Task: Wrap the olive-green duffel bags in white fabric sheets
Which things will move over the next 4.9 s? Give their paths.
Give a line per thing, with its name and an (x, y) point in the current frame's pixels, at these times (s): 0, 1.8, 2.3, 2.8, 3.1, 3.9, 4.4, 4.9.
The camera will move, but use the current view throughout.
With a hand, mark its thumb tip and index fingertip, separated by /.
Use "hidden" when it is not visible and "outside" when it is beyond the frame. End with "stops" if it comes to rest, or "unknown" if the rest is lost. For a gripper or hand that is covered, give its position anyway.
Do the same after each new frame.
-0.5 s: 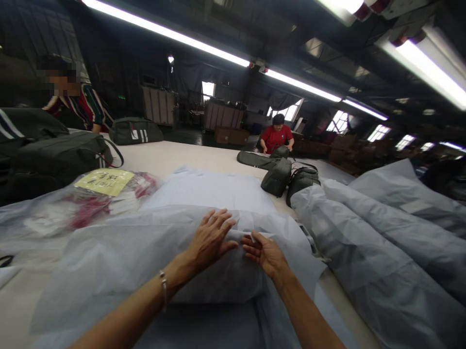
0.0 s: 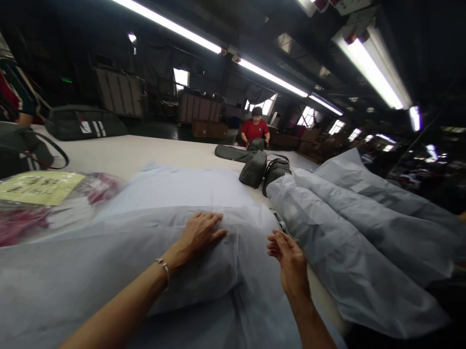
duffel bag wrapped in white fabric: (157, 262) (182, 244) (184, 249) (204, 239) (192, 247) (205, 233) (213, 238) (179, 260)
piece of clear tape: hidden (287, 224) (288, 234) hidden hidden hidden hidden hidden
left hand: (224, 231)/(223, 217) (220, 225)/(223, 222) (222, 224)/(220, 228) (220, 223)/(216, 222) (222, 221)/(222, 211) (211, 222)/(215, 212) (218, 221)/(223, 211) (221, 225)/(223, 213)
right hand: (276, 235)/(273, 234) (276, 217)/(274, 216) (283, 238)/(276, 235) (227, 242)/(227, 219) (237, 229)/(246, 212) (292, 231)/(292, 235) (301, 241)/(300, 246) (305, 239)/(302, 244)

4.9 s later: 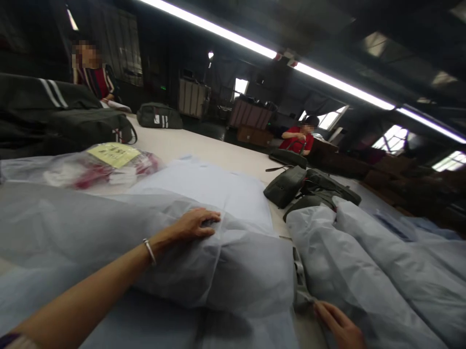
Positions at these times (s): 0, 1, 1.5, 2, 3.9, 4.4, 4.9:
duffel bag wrapped in white fabric: (160, 247) (146, 241) (150, 239) (165, 242) (189, 248) (169, 247) (170, 250)
piece of clear tape: (310, 300) (212, 234) (217, 233) (222, 237) stops
piece of clear tape: hidden hidden hidden hidden (311, 306) (274, 244) (221, 225)
right hand: (322, 304)/(316, 308) (219, 244)/(219, 244) (220, 241)/(227, 230) (224, 232)/(226, 204) (313, 304)/(316, 318) (276, 251)/(276, 256) (225, 234)/(227, 234)

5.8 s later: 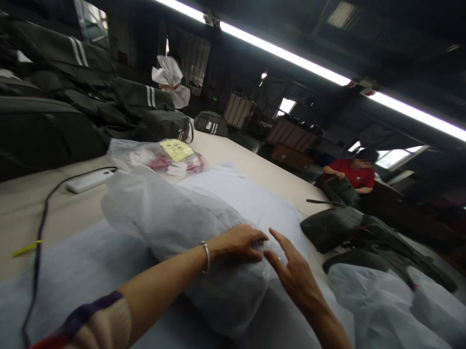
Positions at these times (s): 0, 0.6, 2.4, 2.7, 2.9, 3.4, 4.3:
duffel bag wrapped in white fabric: (211, 252) (200, 256) hidden (220, 256) (219, 256) (203, 257) (185, 241)
piece of clear tape: hidden hidden hidden hidden hidden (241, 259) (195, 204)
left hand: (261, 258)/(267, 241) (203, 226)/(209, 213) unknown
right hand: (267, 248)/(269, 229) (248, 259)/(255, 240) unknown

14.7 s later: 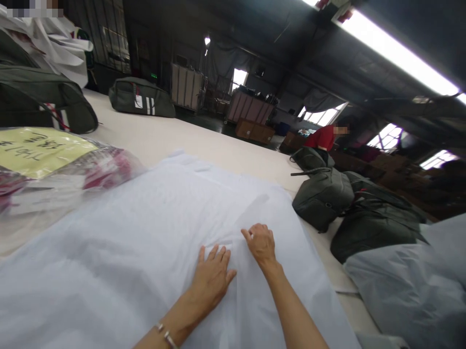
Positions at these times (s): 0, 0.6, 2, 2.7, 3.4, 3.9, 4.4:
white fabric sheet: (178, 262) (189, 244) (189, 235) (187, 236) (222, 242) stops
left hand: (232, 268)/(231, 253) (250, 266)/(250, 237) (253, 272)/(250, 244) (252, 268)/(250, 244) (251, 265)/(250, 244) (248, 261)/(249, 243) (248, 260)/(248, 242)
right hand: (244, 231)/(248, 234) (249, 236)/(252, 227) (255, 218)/(260, 211) (252, 212)/(258, 207) unknown

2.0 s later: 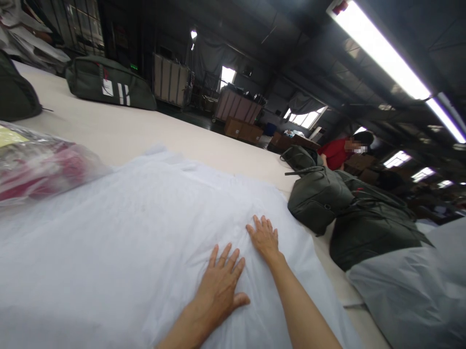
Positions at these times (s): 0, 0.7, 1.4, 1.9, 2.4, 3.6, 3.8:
white fabric sheet: (167, 257) (165, 259) (211, 262) stops
piece of clear tape: hidden hidden hidden hidden outside (352, 339) (257, 252)
left hand: (251, 300)/(246, 261) (251, 295)/(246, 261) (248, 291)/(246, 261) (245, 285)/(244, 259) (245, 284)/(244, 258) (249, 293)/(246, 262) (251, 296)/(247, 262)

